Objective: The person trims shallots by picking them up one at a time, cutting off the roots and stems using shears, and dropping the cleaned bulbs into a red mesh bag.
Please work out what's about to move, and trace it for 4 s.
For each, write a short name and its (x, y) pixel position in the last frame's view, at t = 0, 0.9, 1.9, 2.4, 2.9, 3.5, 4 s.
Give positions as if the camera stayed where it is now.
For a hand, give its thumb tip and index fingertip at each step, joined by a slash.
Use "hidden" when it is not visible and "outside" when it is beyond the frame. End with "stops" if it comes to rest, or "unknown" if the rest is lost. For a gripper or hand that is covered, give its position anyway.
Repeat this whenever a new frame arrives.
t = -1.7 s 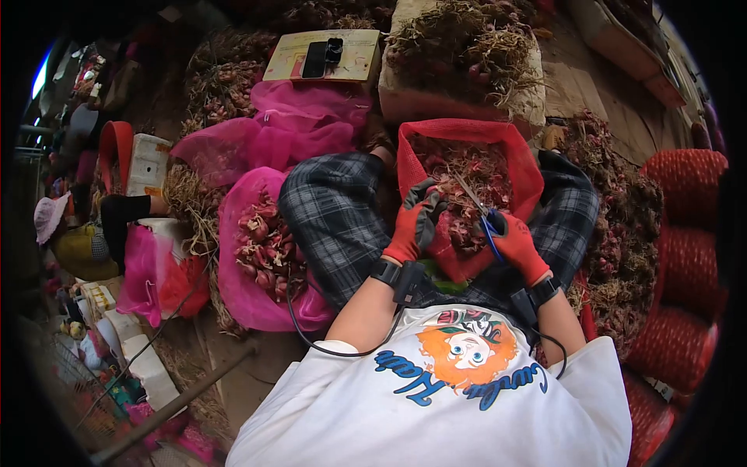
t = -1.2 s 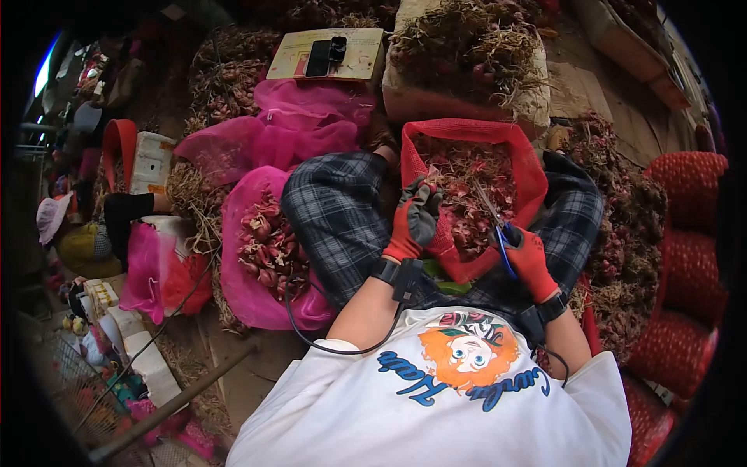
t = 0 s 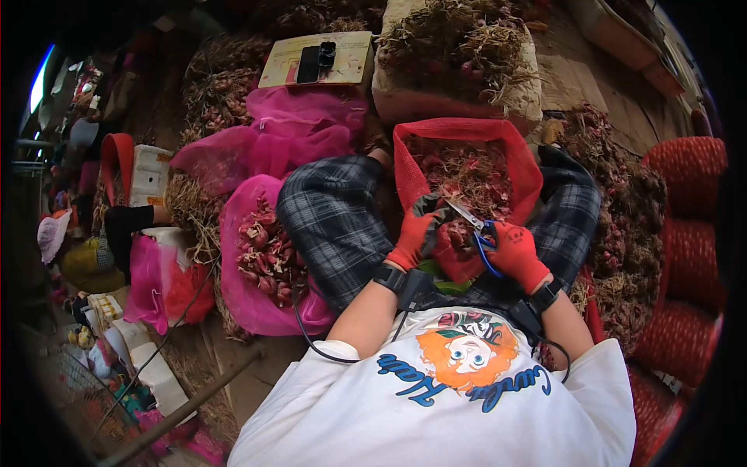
blue-handled scissors: (480, 226) (480, 224) (481, 220) (488, 218) (477, 215) (481, 209) (539, 170)
small red shallot: (441, 204) (442, 197) (436, 191) (422, 196) (341, 212) hidden hidden
left hand: (438, 213)/(440, 195) (438, 201)/(437, 189) (436, 200)/(433, 183) (430, 210)/(417, 181) (355, 227)/(333, 198) (257, 246)/(233, 236) (482, 78)/(459, 61)
right hand: (481, 249)/(495, 233) (482, 239)/(489, 231) (480, 240)/(491, 226) (485, 233)/(490, 228) (475, 230)/(472, 228) (478, 226)/(475, 229) (533, 189)/(523, 177)

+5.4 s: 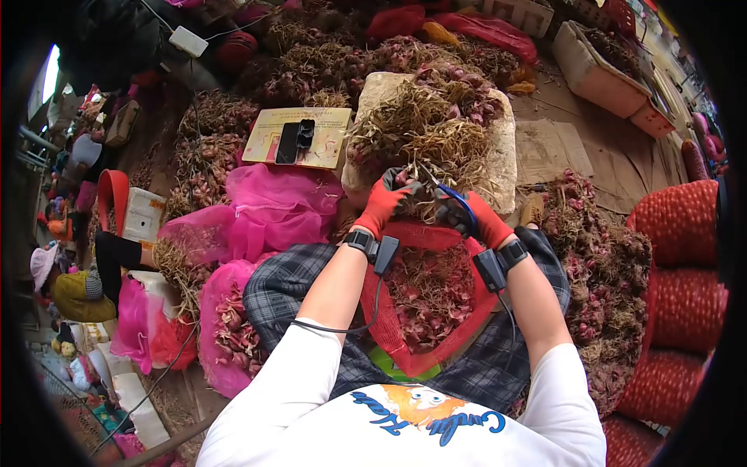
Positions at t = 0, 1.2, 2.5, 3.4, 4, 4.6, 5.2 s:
blue-handled scissors: (439, 186) (444, 186) (435, 341) (431, 333) (434, 329) (442, 321) (432, 298)
red shallot with dry skin: (404, 179) (333, 212) (396, 309) (403, 319) (409, 317) (399, 306) (420, 321)
left hand: (406, 186)/(405, 179) (315, 202)/(326, 205) (385, 302)/(392, 298) (398, 311)/(402, 305) (405, 313)/(408, 306) (398, 310)/(399, 292) (408, 319)/(418, 316)
right hand: (445, 198)/(436, 202) (443, 198)/(444, 203) (430, 362)/(444, 350) (426, 348)/(441, 341) (431, 344)/(443, 338) (438, 339)/(431, 336) (427, 311)/(434, 301)

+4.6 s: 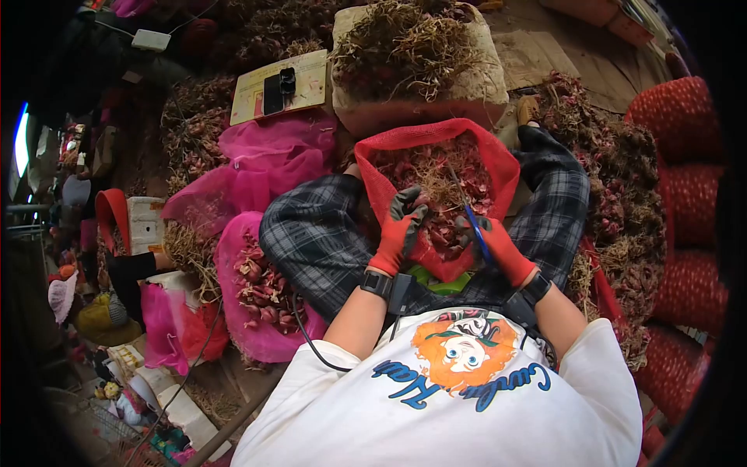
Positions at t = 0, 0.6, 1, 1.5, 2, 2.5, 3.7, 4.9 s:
blue-handled scissors: (467, 207) (451, 192) (469, 213) (457, 220) (467, 221) (465, 222) (466, 228) (446, 186)
red shallot with dry skin: (419, 204) (445, 215) (410, 193) (414, 197) (411, 195) (419, 201) (418, 201) (436, 213)
left hand: (419, 209)/(416, 190) (433, 211)/(442, 209) (407, 198)/(404, 188) (415, 203)/(411, 191) (411, 202)/(405, 186) (406, 201)/(412, 195) (419, 203)/(419, 193) (430, 234)/(423, 205)
right hand: (469, 226)/(460, 227) (450, 205)/(453, 194) (466, 234)/(477, 224) (459, 242)/(475, 229) (463, 242)/(473, 231) (465, 240)/(478, 233) (464, 244)/(478, 240) (446, 206)/(447, 199)

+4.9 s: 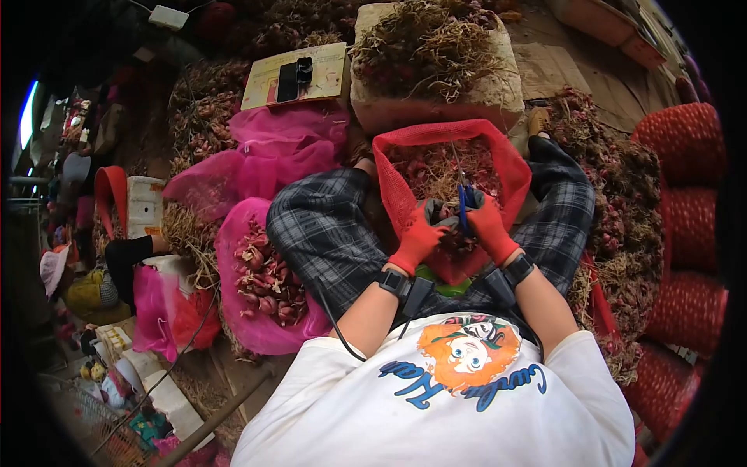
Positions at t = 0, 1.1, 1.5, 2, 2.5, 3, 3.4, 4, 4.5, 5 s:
blue-handled scissors: (461, 187) (464, 198) (478, 182) (482, 185) (474, 179) (464, 184) (473, 179) (471, 215) stops
red shallot with dry skin: (448, 212) (454, 217) (455, 211) (440, 201) (440, 202) (442, 215) (452, 215) (423, 193) (425, 197) (429, 202)
left hand: (441, 234)/(436, 204) (447, 224)/(453, 212) (452, 221)/(458, 205) (432, 195)/(447, 199) (430, 197)/(445, 190) (437, 204)/(453, 213) (440, 199)/(458, 208) (408, 187)/(429, 197) (411, 188)/(425, 197) (418, 191)/(424, 200)
right hand: (460, 207)/(460, 200) (458, 220)/(460, 207) (474, 210)/(469, 210) (474, 206)/(477, 194) (464, 208)/(459, 197) (460, 212)/(455, 194) (468, 203)/(461, 198) (474, 231)/(481, 219) (481, 236)/(491, 226) (482, 235)/(494, 225)

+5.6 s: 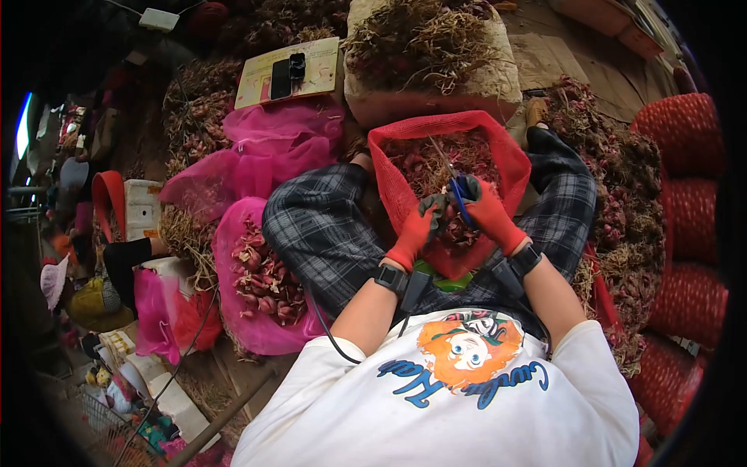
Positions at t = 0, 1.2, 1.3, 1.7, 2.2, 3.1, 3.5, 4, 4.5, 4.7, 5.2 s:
blue-handled scissors: (453, 177) (454, 192) (456, 188) (479, 178) (453, 180) (431, 202) (426, 222) (439, 205) (473, 173) (474, 171) (478, 171)
red shallot with dry skin: (447, 200) (448, 209) (449, 208) (442, 186) (449, 200) (423, 209) (428, 211) (434, 214) (437, 193) (437, 195) (439, 200)
left hand: (435, 200)/(443, 197) (442, 216)/(443, 199) (444, 218)/(444, 199) (437, 198)/(444, 184) (447, 201)/(454, 202) (433, 207)/(439, 203) (429, 209)/(437, 205) (442, 228)/(446, 218) (429, 203)/(425, 191) (432, 211)/(423, 192) (432, 191)/(450, 190)
right hand: (451, 200)/(453, 188) (457, 213)/(461, 199) (457, 210)/(463, 199) (476, 199)/(473, 192) (452, 203)/(451, 187) (442, 223)/(442, 205) (447, 233)/(443, 210) (442, 224)/(444, 207) (456, 199)/(456, 191) (456, 195)/(457, 189) (462, 198)/(457, 189)

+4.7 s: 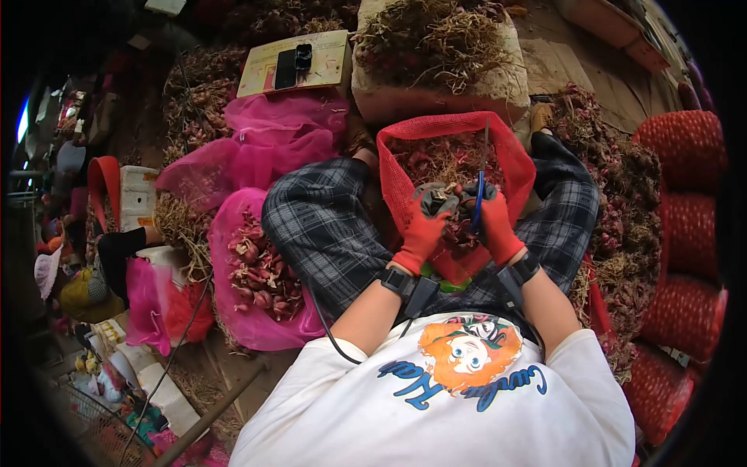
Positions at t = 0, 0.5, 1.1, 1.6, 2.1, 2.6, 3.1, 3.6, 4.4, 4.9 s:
blue-handled scissors: (482, 173) (486, 173) (478, 215) (479, 217) (479, 211) (471, 169) (473, 176) (486, 172) (477, 186) (480, 184)
red shallot with dry skin: (441, 195) (445, 200) (427, 188) (431, 194) (435, 198) (445, 193) (447, 194) (453, 195) (455, 209) (456, 208)
left hand: (436, 210)/(428, 191) (439, 191)/(457, 191) (406, 177)/(428, 176) (421, 179)/(433, 185) (429, 184)/(438, 187) (445, 203)/(444, 183) (439, 193)/(441, 180) (451, 206)/(443, 177) (446, 212)/(455, 200) (447, 211)/(454, 195)
right hand: (463, 196)/(463, 190) (469, 199)/(464, 190) (481, 232)/(490, 220) (487, 242)/(501, 227) (475, 232)/(479, 222) (459, 198)/(464, 178) (464, 204)/(464, 190) (475, 201)/(466, 198) (473, 212)/(466, 205) (477, 208)/(467, 200)

